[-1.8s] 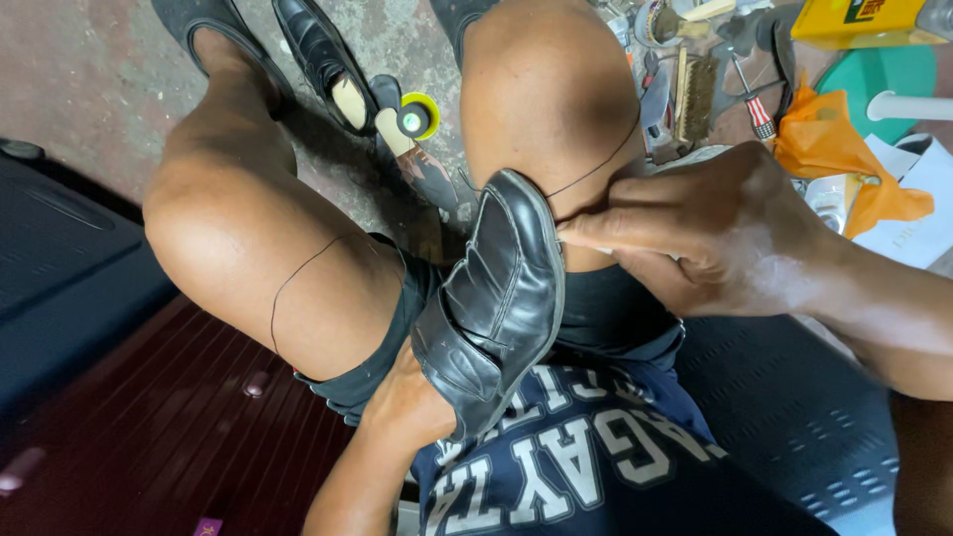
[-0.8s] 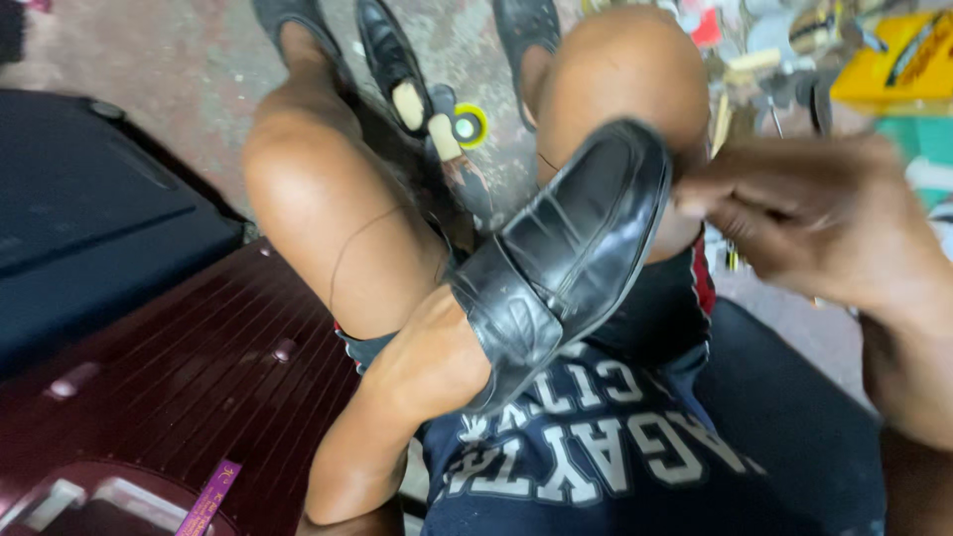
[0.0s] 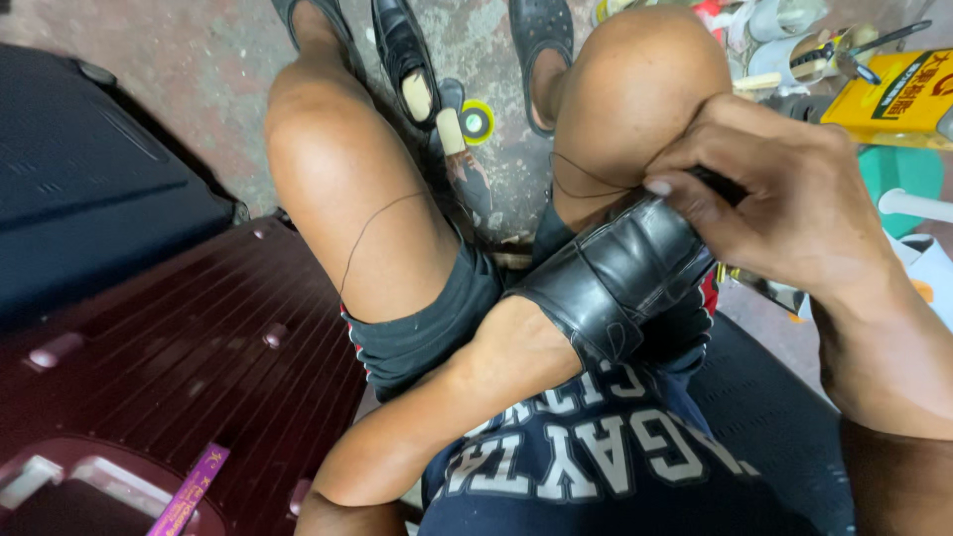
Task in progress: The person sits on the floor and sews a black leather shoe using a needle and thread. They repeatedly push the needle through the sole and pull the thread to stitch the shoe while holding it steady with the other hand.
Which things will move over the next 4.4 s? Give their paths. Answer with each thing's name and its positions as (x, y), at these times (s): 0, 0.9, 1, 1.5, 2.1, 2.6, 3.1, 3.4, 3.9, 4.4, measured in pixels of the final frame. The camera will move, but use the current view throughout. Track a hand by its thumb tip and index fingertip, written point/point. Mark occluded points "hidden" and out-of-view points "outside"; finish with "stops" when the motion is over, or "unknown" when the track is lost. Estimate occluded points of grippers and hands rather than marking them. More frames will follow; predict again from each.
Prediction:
black leather strap shoe: (625, 271) (603, 268) (608, 265) (622, 271) (630, 269) (609, 274) (607, 278) (608, 281) (613, 286) (616, 264)
black sewing thread: (372, 219) (372, 219) (372, 219) (349, 226) (423, 305) (393, 249) (417, 389) (398, 298) (433, 327) (587, 190)
left hand: (614, 314)/(645, 271) (551, 335)/(556, 331) (569, 323)/(597, 296) (530, 387)/(557, 359) (349, 312)/(335, 308) (489, 342)/(472, 333) (443, 437)/(446, 439) (513, 345)/(520, 334) (571, 337)/(593, 310) (579, 314)/(597, 271)
right hand: (653, 181)/(652, 165) (637, 188)/(640, 173) (637, 185)/(640, 168) (656, 186)/(664, 169) (691, 183)/(694, 175) (663, 189)/(672, 180) (648, 195)/(660, 187) (630, 203)/(646, 195) (625, 224)/(650, 202) (697, 265)/(709, 180)

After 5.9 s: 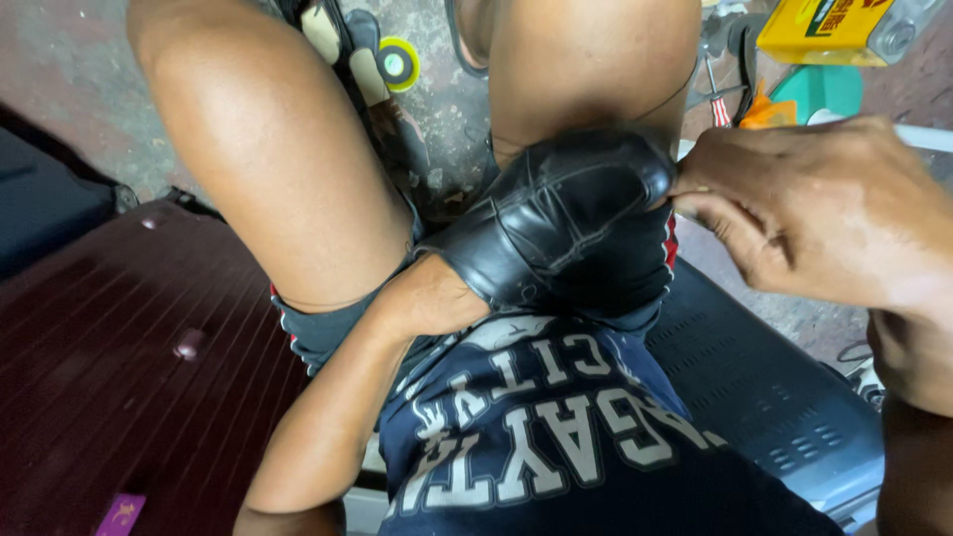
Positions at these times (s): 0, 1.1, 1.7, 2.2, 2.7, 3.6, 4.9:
black leather strap shoe: (548, 213) (516, 228) (520, 223) (524, 221) (523, 218) (486, 236) (478, 213)
wooden-handled sewing awl: (688, 197) (671, 214) (654, 218) (659, 214) (645, 216) (679, 200) (704, 89)
black sewing thread: (666, 98) (617, 116) (633, 110) (628, 112) (629, 113) (603, 119) (618, 104)
left hand: (504, 271)/(539, 234) (482, 283)/(508, 253) (488, 280)/(514, 254) (488, 281)/(512, 258) (488, 277)/(511, 255) (467, 281)/(482, 256) (583, 200)/(590, 167)
right hand: (684, 203)/(690, 191) (656, 223)/(669, 215) (674, 248)/(687, 225) (666, 235)/(682, 220) (667, 236)/(681, 227) (628, 235)/(686, 189) (626, 135)/(646, 95)

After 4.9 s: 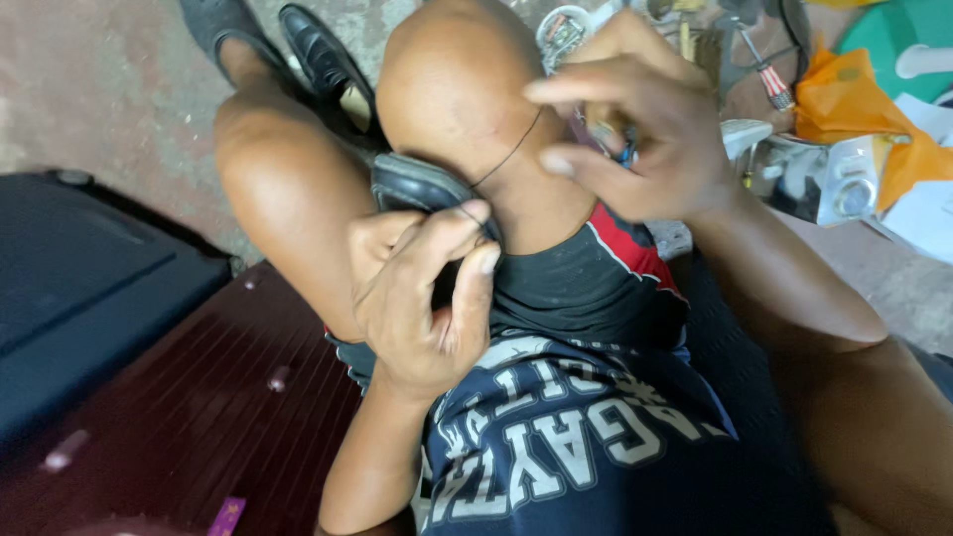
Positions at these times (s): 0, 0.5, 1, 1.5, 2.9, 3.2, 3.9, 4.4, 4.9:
wooden-handled sewing awl: (599, 119) (834, 39) (811, 31) hidden (503, 184) (489, 206) (497, 195) (535, 178) (593, 195)
black sewing thread: (506, 156) (482, 158) (492, 168) (468, 152) (435, 174) (456, 164) (446, 160) (446, 199) (468, 206)
left hand: (486, 244)/(466, 222) (398, 266)/(336, 198) (381, 267)/(359, 199) (379, 249)/(343, 192) (331, 232)/(311, 184) (325, 229)/(304, 175) (319, 260)/(295, 202) (350, 288)/(345, 238) (363, 307)/(349, 250)
right hand: (539, 173)/(546, 136) (765, 42)/(752, 72) (744, 44)/(734, 34) unknown

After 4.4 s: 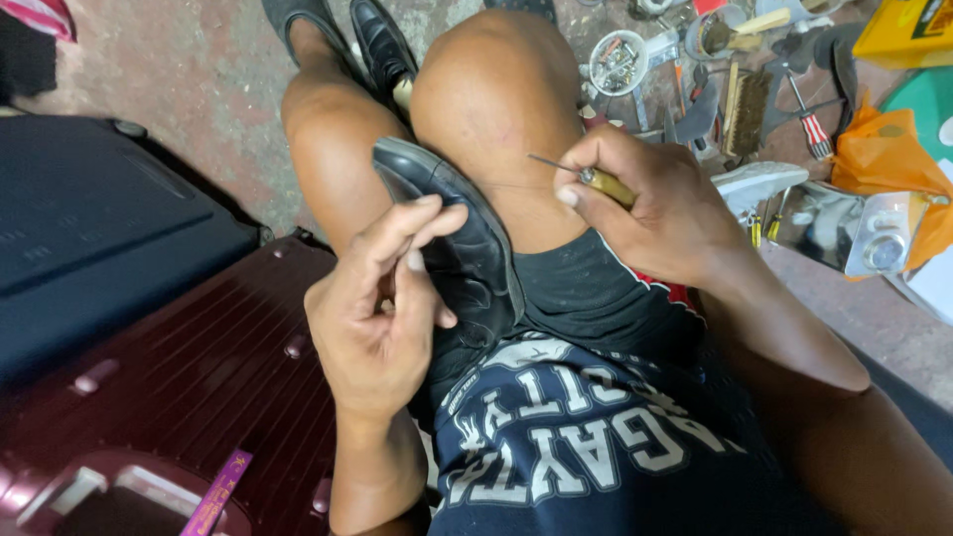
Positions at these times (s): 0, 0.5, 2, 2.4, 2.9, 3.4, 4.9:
black leather strap shoe: (466, 250) (466, 250) (439, 241) (440, 242) (443, 238) (438, 237) (430, 254)
wooden-handled sewing awl: (599, 180) (658, 202) (496, 237) (528, 157) (590, 88) hidden (509, 169)
black sewing thread: (514, 186) (536, 195) (450, 212) (464, 178) (487, 153) (490, 181) (484, 153)
left hand: (411, 256)/(416, 206) (420, 277)/(418, 218) (495, 260)/(374, 175) (514, 267)/(373, 177) (517, 266)/(373, 184) (516, 278)/(371, 176) (388, 386)/(364, 384)
right hand: (560, 194)/(570, 176) (598, 226)/(592, 213) (442, 266)/(435, 210) (478, 158)/(483, 148) (585, 74)/(568, 79) unknown

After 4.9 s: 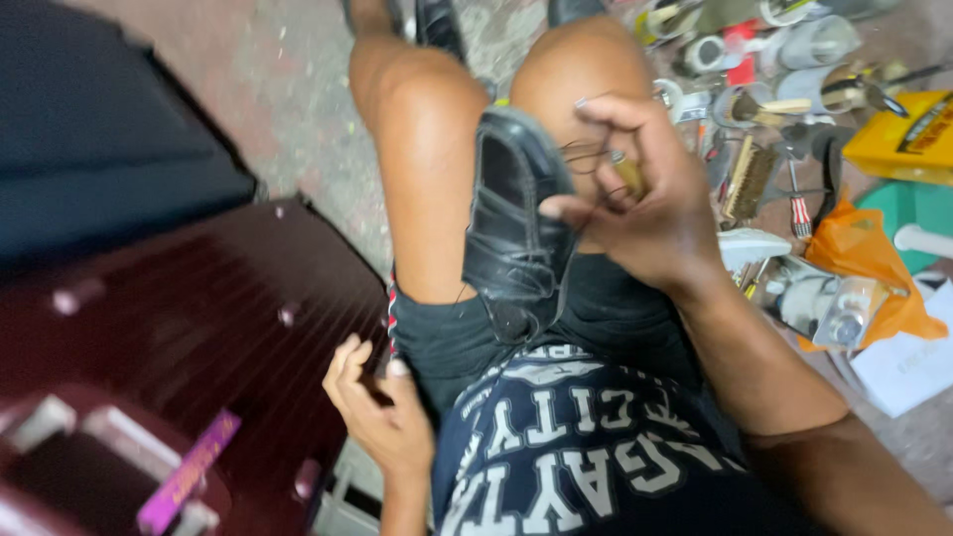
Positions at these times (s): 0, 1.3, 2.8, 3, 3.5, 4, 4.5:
black leather strap shoe: (521, 223) (521, 223) (521, 223) (521, 223) (532, 248) (485, 277) (492, 272)
wooden-handled sewing awl: (625, 170) (718, 177) (612, 101) (667, 131) outside (759, 183) (578, 279)
black sewing thread: (584, 152) (604, 142) (548, 142) (585, 150) (595, 180) (635, 189) (620, 188)
left hand: (405, 369)/(381, 362) (450, 306)/(449, 344) (457, 312)/(442, 335) (402, 293)/(367, 278) (571, 212)/(486, 91) (460, 290)/(461, 129) (490, 298)/(476, 142)
right hand: (550, 212)/(589, 116) (632, 193)/(677, 90) (587, 83)/(600, 125) (675, 74)/(664, 106) outside (750, 177)/(740, 151) (537, 276)/(505, 240)

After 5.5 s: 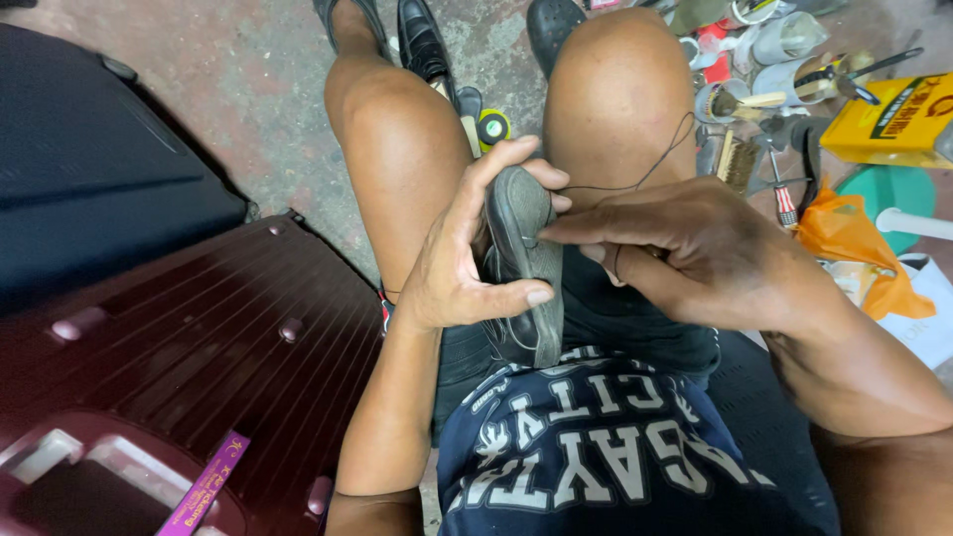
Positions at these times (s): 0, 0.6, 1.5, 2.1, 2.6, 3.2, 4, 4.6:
black leather strap shoe: (524, 265) (541, 268) (556, 247) (547, 254) (570, 262) (583, 222) (584, 226) (563, 205)
wooden-handled sewing awl: (633, 247) (653, 248) (621, 215) (612, 219) (691, 235) (731, 215) (725, 206) (741, 182)
black sewing thread: (648, 176) (651, 161) (626, 153) (607, 147) (660, 166) (724, 160) (720, 158) (687, 158)
left hand: (550, 298)/(522, 149) (557, 251)/(550, 141) (600, 236)/(558, 124) (581, 234)/(530, 120) (502, 305)/(540, 277) (478, 253)/(575, 219) (540, 290)/(578, 234) (457, 233)/(551, 199)
right hand: (620, 263)/(560, 232) (642, 248)/(588, 222) (660, 240)/(615, 200) (648, 231)/(596, 199) (717, 240)/(658, 219) (749, 224)/(704, 193) (703, 202)/(706, 198) (717, 202)/(710, 176)

